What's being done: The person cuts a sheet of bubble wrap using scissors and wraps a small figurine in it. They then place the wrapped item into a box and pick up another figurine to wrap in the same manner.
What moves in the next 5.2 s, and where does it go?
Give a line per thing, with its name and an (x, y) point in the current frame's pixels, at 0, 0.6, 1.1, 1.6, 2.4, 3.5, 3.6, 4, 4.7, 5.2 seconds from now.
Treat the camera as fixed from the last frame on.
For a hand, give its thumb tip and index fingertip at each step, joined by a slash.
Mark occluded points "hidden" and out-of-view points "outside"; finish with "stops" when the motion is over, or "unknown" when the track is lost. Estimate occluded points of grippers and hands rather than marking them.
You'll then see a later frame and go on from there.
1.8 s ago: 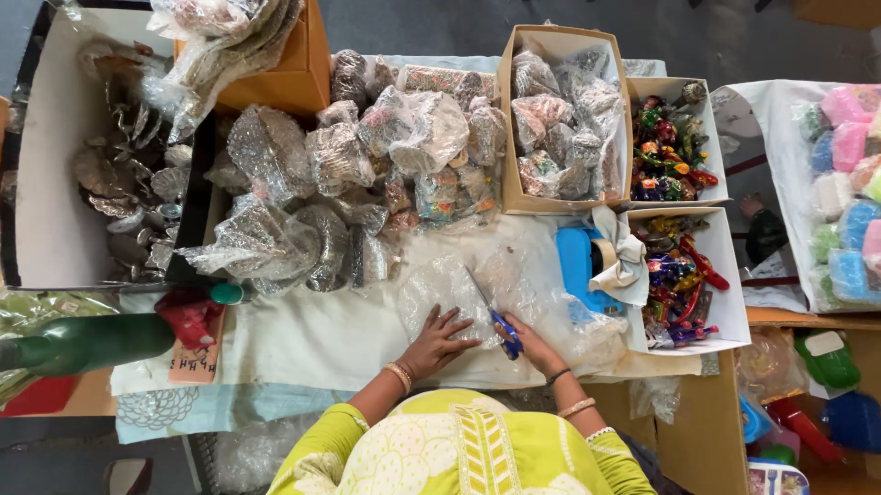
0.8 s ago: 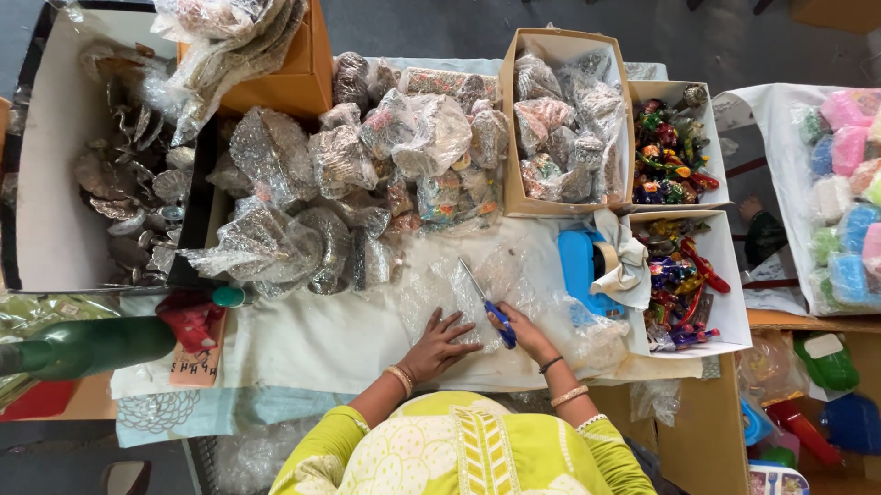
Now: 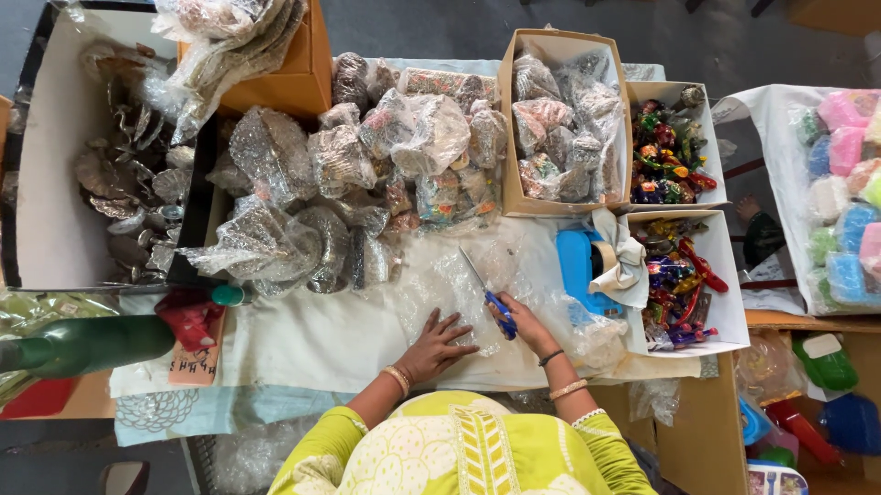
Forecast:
blue-handled scissors: (490, 297) (494, 310) (486, 301) (522, 303) (529, 310) stops
clear bubble wrap sheet: (443, 298) (440, 305) (436, 303) (443, 307) (453, 307) (445, 282) (449, 284) (453, 289) (454, 272) (455, 287)
left hand: (461, 357)/(478, 349) (452, 369)/(463, 352) (450, 371)/(461, 351) (434, 328)/(448, 312) (433, 287)/(423, 280) (402, 300)/(411, 268) (411, 298)/(417, 264) (424, 316)/(427, 266) (428, 312)/(417, 277) (438, 287)/(429, 281)
right hand: (490, 305)/(489, 308) (492, 318)/(491, 319) (483, 310)/(485, 308) (525, 327)/(534, 302) (498, 316)/(492, 313) (507, 297)/(492, 285) (502, 301)/(487, 283) (477, 308)/(489, 279) (459, 338)/(461, 298) (483, 297)/(473, 295)

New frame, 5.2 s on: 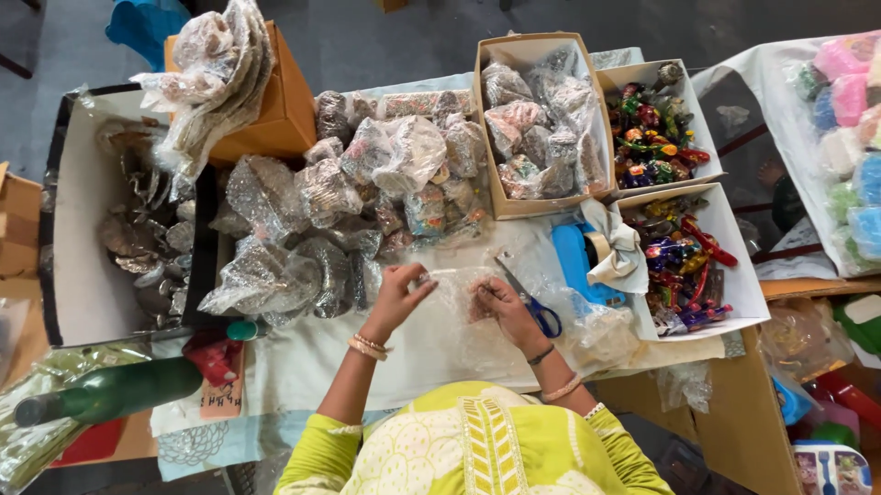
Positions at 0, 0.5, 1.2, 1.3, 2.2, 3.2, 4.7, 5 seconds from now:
blue-handled scissors: (529, 298) (526, 293) (523, 297) (525, 301) (498, 304) (526, 294) stops
clear bubble wrap sheet: (453, 286) (473, 286) (483, 284) (483, 284) (478, 280) (462, 285) (458, 304) (449, 285)
left hand: (435, 288)/(426, 284) (453, 295)/(457, 280) (474, 273)/(471, 265) (476, 272)/(471, 267) (473, 263)/(465, 251) (453, 302)/(447, 272) (464, 333)/(463, 297) (453, 308)/(431, 276)
right hand: (482, 291)/(472, 291) (530, 308)/(528, 297) (529, 328)/(534, 300) (522, 333)/(533, 304) (494, 330)/(507, 307) (531, 327)/(538, 300) (530, 330)/(536, 309) (528, 326)/(539, 299)

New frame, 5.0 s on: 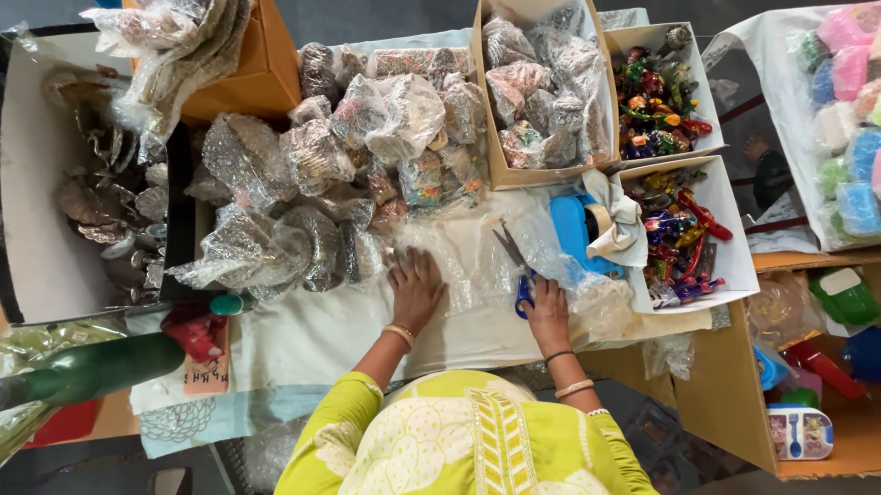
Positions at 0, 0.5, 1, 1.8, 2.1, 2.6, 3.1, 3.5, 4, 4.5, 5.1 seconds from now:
blue-handled scissors: (524, 269) (522, 306) (510, 349) (503, 335) (499, 333) (502, 333) (495, 323) (507, 339) (500, 324) (508, 338) (487, 320)
clear bubble wrap sheet: (443, 261) (434, 267) stops
left hand: (447, 286)/(425, 253) (463, 307)/(455, 264) (465, 304)/(451, 262) (463, 307)/(463, 280) (464, 307)/(460, 277) (466, 313)/(462, 283) (465, 317)/(461, 289) (454, 306)/(457, 300) stops
right hand: (523, 303)/(535, 277) (519, 333)/(527, 305) (514, 380)/(518, 349) (501, 359)/(508, 339) (497, 353)/(504, 338) (503, 349)/(501, 346) (493, 339)/(494, 340) (511, 353)/(503, 357) (501, 337)/(495, 340) (513, 354)/(506, 357) (488, 336)/(487, 339)

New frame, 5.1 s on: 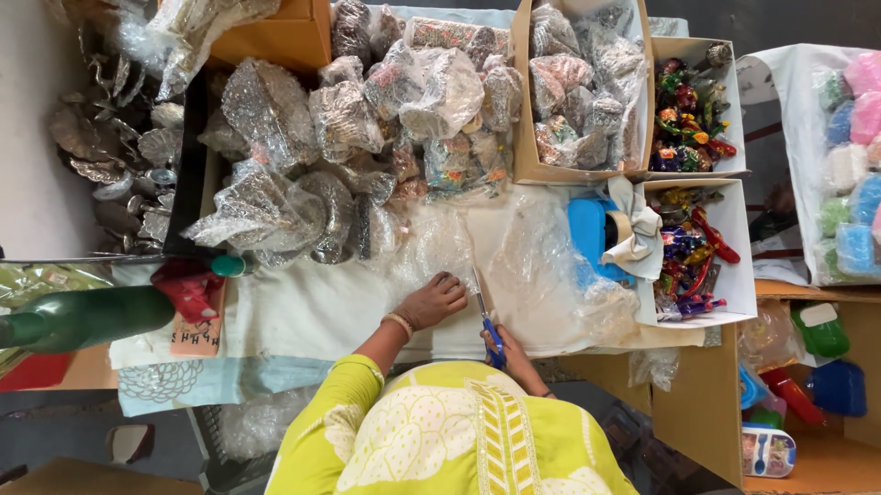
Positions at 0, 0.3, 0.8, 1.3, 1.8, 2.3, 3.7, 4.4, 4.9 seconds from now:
blue-handled scissors: (486, 319) (488, 321) (489, 322) (487, 325) (491, 326) (494, 324) (494, 319) (486, 296) (480, 280)
right hand: (486, 335)/(483, 338) (483, 336)/(488, 344) (489, 338)/(485, 344) (488, 340)/(485, 345) (490, 340)/(487, 347) (493, 338)/(489, 344) (487, 333)/(494, 341) (482, 311)/(486, 316) (473, 293)/(481, 297)

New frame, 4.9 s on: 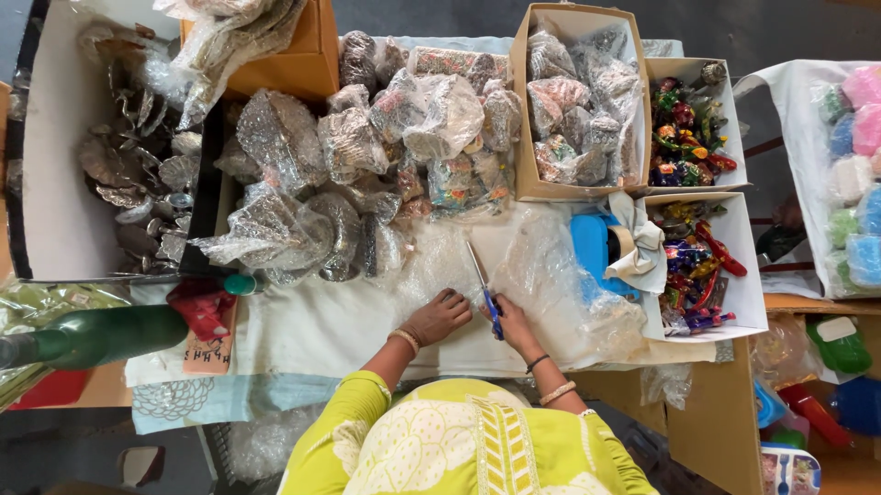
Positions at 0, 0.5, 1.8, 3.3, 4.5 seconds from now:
blue-handled scissors: (486, 293) (550, 284) stops
clear bubble wrap sheet: (438, 271) (442, 270) (443, 298) (470, 290) (485, 271)
left hand: (459, 320)/(465, 313) (458, 319)/(465, 312) (389, 309)/(387, 291) (440, 320)/(443, 284) (441, 277)/(458, 262)
right hand: (479, 306)/(487, 310) (539, 294)/(562, 284) (477, 333)/(484, 303) (561, 272)/(562, 265) (531, 301)/(534, 283)

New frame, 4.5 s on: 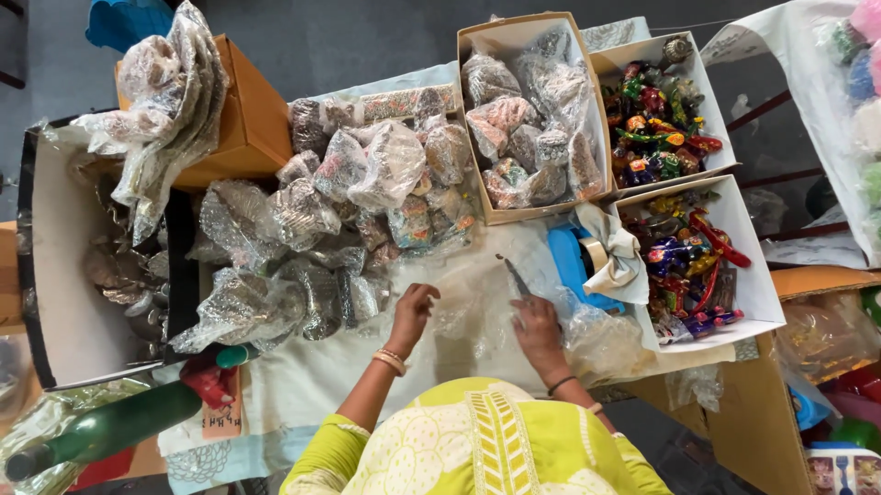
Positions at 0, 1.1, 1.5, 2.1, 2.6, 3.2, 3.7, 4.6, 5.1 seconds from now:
blue-handled scissors: (526, 294) (514, 298) (517, 305) (518, 333) (502, 373) (485, 361) (486, 360) (481, 349) (478, 344)
clear bubble wrap sheet: (465, 296) (451, 290) (448, 296) (452, 297) (434, 301) (424, 313) (425, 312) (419, 315) (420, 318)
left hand: (423, 309)/(436, 293) (431, 329)/(421, 297) (421, 328)/(417, 301) (427, 329)/(422, 304) (441, 330)/(429, 298) (443, 329)/(425, 296) (444, 327)/(425, 293) (447, 331)/(426, 292) (454, 335)/(435, 294)
right hand: (515, 320)/(513, 302) (505, 314)/(513, 292) (525, 344)/(524, 315) (520, 362)/(520, 335) (510, 393)/(501, 384) (494, 383)/(490, 376) (493, 381)/(492, 375) (487, 370)/(485, 368) (484, 364)/(480, 358)

